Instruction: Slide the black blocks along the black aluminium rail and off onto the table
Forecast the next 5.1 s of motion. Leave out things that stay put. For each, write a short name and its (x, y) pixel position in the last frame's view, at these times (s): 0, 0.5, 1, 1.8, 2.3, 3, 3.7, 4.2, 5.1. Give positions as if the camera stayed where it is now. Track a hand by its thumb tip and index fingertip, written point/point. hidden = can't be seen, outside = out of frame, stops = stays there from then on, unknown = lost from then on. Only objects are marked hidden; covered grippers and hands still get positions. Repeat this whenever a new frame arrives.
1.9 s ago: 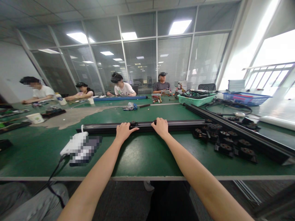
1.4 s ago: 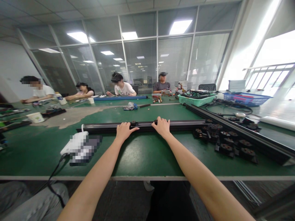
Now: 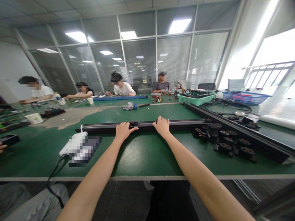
small black sliding block: (157, 122) (157, 122) (159, 121) (162, 121) (163, 121) (165, 121) stops
right hand: (156, 122)/(158, 121) (157, 122)/(161, 120) (157, 123)/(161, 120) (160, 123)/(163, 120) (160, 122)/(165, 122) (162, 122)/(167, 122) (164, 122)/(168, 121) stops

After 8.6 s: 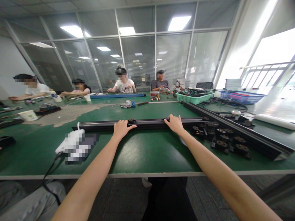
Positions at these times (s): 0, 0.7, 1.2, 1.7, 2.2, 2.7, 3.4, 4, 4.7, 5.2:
small black sliding block: (168, 119) (168, 119) (169, 119) (169, 119) (171, 119) (172, 119) (173, 119) stops
right hand: (165, 120)/(169, 120) (166, 120)/(169, 120) (167, 120)/(171, 120) (167, 119)/(172, 119) (169, 119)/(173, 119) (170, 120)/(175, 119) (172, 119)/(177, 118) stops

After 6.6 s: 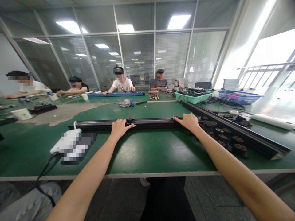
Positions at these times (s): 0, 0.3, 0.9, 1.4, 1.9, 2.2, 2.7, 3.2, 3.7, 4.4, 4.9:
small black sliding block: (178, 118) (179, 119) (179, 118) (179, 118) (180, 118) (181, 118) (181, 118) (181, 118) (181, 118) (182, 118) (185, 118)
right hand: (174, 118)/(184, 120) (174, 118)/(183, 120) (178, 117)/(182, 119) (178, 117)/(183, 119) (178, 117)/(183, 119) (179, 117)/(184, 119) (178, 118)/(185, 118) (179, 118)/(184, 118) (179, 118)/(185, 119) (179, 118)/(184, 118) (183, 117)/(188, 118)

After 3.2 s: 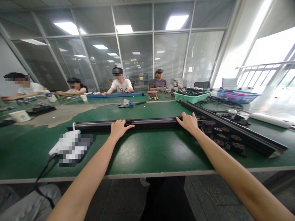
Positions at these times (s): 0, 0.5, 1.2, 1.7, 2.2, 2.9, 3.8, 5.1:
small black sliding block: (180, 118) (180, 117) (181, 117) (184, 117) (185, 118) (186, 118) stops
right hand: (178, 118)/(182, 118) (178, 118)/(184, 119) (178, 118)/(183, 118) (182, 117)/(187, 117) (184, 117)/(189, 117) (185, 117)/(190, 118) stops

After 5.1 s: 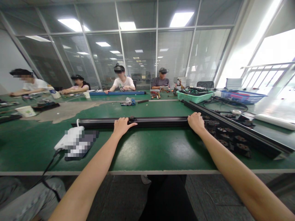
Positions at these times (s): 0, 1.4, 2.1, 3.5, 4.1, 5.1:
small black sliding block: (191, 117) (195, 117) (197, 116) (199, 116) (200, 116) hidden
right hand: (190, 116)/(195, 116) (194, 116)/(201, 115) (195, 116)/(201, 116) (197, 115)/(203, 116) (198, 116)/(204, 115) unknown

